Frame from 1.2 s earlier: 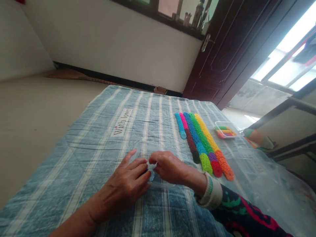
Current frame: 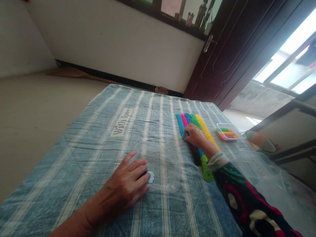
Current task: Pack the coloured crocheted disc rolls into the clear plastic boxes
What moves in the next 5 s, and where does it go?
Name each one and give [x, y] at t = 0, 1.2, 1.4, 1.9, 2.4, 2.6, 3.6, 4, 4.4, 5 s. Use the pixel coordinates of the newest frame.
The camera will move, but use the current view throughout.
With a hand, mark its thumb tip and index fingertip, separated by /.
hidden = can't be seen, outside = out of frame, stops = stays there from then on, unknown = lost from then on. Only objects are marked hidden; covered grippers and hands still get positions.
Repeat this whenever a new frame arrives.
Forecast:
clear plastic box: [155, 167] [149, 168] [149, 169] [150, 168] [152, 166] stops
turquoise crocheted disc: [184, 135] [153, 180] [153, 179] [154, 179] [156, 180] [156, 178] [156, 178] [156, 178] [156, 178] hidden
turquoise crocheted disc: hidden [183, 134] [183, 134] [183, 134] [183, 134] [183, 134] [183, 134] [183, 132] [183, 133] [161, 183]
right hand: [187, 138]/[184, 135] [158, 177]/[155, 179] [156, 178]/[154, 178] [159, 175]/[151, 174] [159, 172]/[153, 175] [162, 165]/[157, 163] [184, 135]/[182, 129] [185, 135]/[182, 131] [186, 135]/[183, 134] [165, 183]/[160, 185]

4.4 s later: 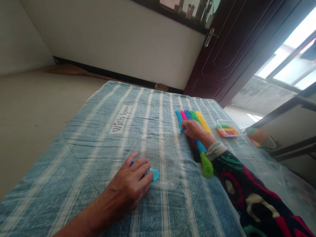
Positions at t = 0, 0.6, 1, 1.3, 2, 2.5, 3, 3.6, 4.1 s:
turquoise crocheted disc: [183, 130] [160, 179] [160, 179] [161, 179] [163, 180] stops
left hand: [149, 180]/[155, 178] [150, 179]/[154, 179] [149, 180]/[154, 178] [152, 180]/[155, 178] [158, 181]/[165, 177] [156, 180]/[163, 180] [157, 180]/[162, 182] [157, 182]/[161, 183] [155, 182]/[161, 183]
right hand: [185, 132]/[183, 131] [164, 179]/[160, 182] [166, 174]/[156, 177] [166, 172]/[154, 175] [166, 169]/[156, 168] [166, 163]/[157, 163] [189, 125]/[185, 123] [183, 128]/[181, 125] [184, 128]/[181, 126]

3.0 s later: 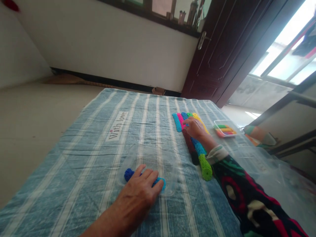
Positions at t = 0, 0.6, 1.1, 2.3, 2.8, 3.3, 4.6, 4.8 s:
turquoise crocheted disc: [179, 129] [179, 129] [179, 129] [165, 185] [164, 187] [163, 187] [163, 184] [163, 184]
right hand: [186, 127]/[182, 126] [181, 131]/[179, 127] [182, 130]/[179, 128] [169, 177]/[165, 185] [169, 177]/[158, 181] [168, 176]/[161, 181] [184, 129]/[182, 128] [181, 129]/[180, 128]

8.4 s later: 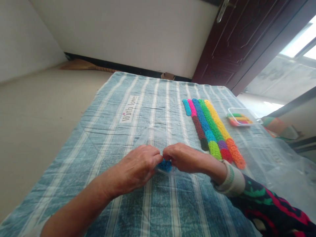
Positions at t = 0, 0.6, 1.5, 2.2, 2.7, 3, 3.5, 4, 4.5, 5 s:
clear plastic box: [155, 151] [158, 150] [158, 151] [158, 151] [157, 151] [157, 151] [159, 152] [161, 153] [163, 152] [165, 154]
turquoise crocheted disc: [189, 113] [189, 113] [187, 112] [181, 150] [173, 164] [172, 167] [173, 167] stops
left hand: [153, 170]/[162, 170] [159, 170]/[165, 174] [158, 170]/[164, 176] [160, 171]/[165, 175] [159, 174]/[169, 174] [157, 175]/[169, 172] unknown
right hand: [174, 161]/[169, 165] [175, 139]/[171, 139] [189, 112]/[188, 113] [180, 151]/[181, 150] [175, 164]/[171, 168] [175, 164]/[171, 169] [174, 157]/[169, 162] [194, 162]/[191, 167] [208, 179]/[205, 186] [205, 180]/[200, 185]

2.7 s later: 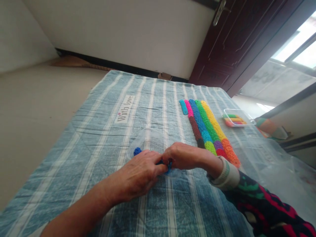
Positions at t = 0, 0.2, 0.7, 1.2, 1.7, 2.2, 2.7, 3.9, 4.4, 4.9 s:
clear plastic box: [154, 152] [154, 152] [156, 153] [157, 154] [159, 154] [162, 156] [157, 152] [158, 149] stops
right hand: [172, 165]/[168, 170] [172, 166]/[168, 170] [171, 158]/[165, 163] [191, 163]/[188, 168] [205, 180]/[202, 187] [202, 181]/[197, 186] [197, 177]/[193, 180] [193, 170]/[191, 171] [192, 168]/[191, 170] [192, 166]/[191, 167]

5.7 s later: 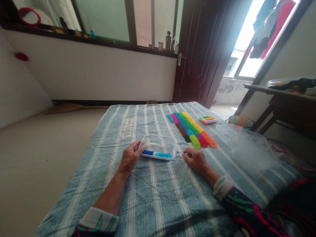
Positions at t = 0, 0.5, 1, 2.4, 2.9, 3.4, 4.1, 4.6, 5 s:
left hand: [146, 145]/[144, 141] [145, 145]/[143, 141] [146, 146]/[143, 142] [166, 165]/[171, 160] [167, 163]/[170, 164] [169, 162]/[169, 166] [167, 161]/[169, 165] [166, 161]/[169, 164] [163, 157]/[167, 160]
right hand: [184, 154]/[184, 156] [184, 155]/[184, 156] [185, 157]/[184, 158] [185, 159]/[183, 160] [185, 159]/[183, 161] [185, 159]/[183, 161] [185, 158]/[183, 160] [182, 157]/[180, 157] [174, 153]/[171, 154]

